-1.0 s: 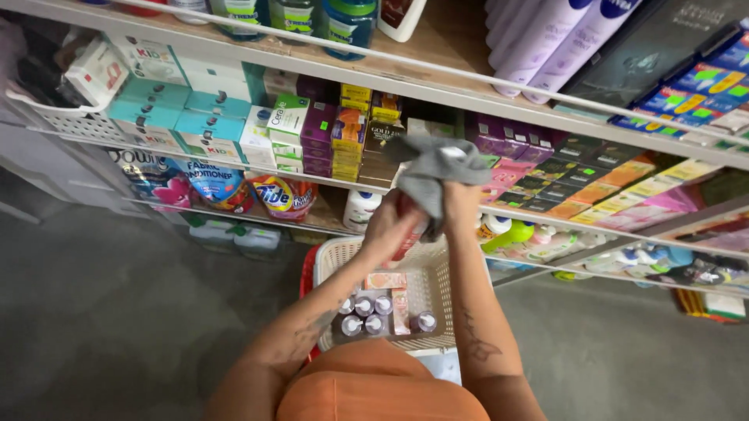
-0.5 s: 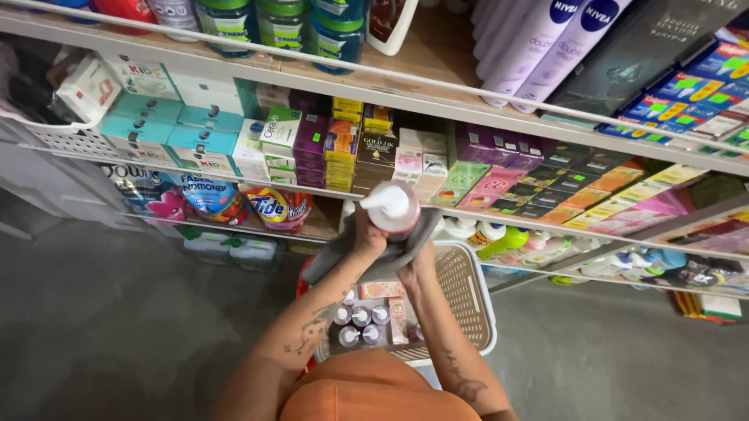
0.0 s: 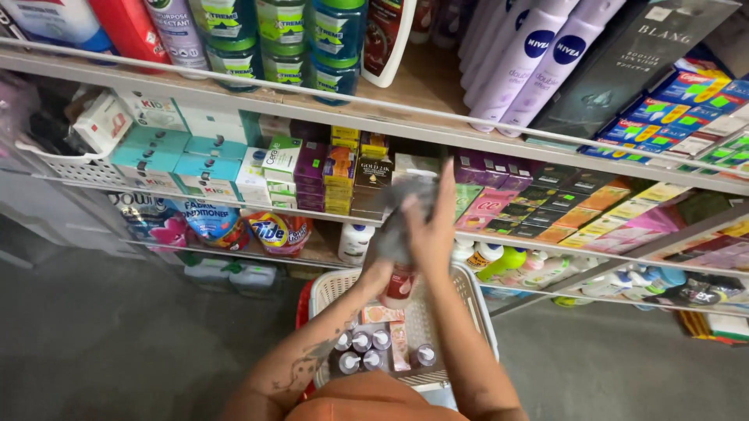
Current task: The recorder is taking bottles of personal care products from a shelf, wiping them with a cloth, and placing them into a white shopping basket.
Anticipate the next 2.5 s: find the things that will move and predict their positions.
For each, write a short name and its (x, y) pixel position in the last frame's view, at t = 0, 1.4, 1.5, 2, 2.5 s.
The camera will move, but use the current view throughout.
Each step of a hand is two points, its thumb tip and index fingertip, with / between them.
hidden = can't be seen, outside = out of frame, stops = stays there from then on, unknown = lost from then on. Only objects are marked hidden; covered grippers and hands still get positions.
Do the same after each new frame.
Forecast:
red Vaseline pump bottle: (401, 264) (417, 159) (448, 128) outside (422, 8)
grey cloth: (400, 216) (481, 238) (422, 219) (437, 136) (412, 142)
left hand: (385, 212)/(400, 210) (385, 153)/(406, 132) (416, 125)/(433, 102) (448, 56)/(407, 35) (431, 41)/(390, 48)
right hand: (405, 204)/(438, 167) (410, 226)/(420, 192) (407, 189)/(432, 146) (428, 52)/(455, 24) (421, 58)/(424, 62)

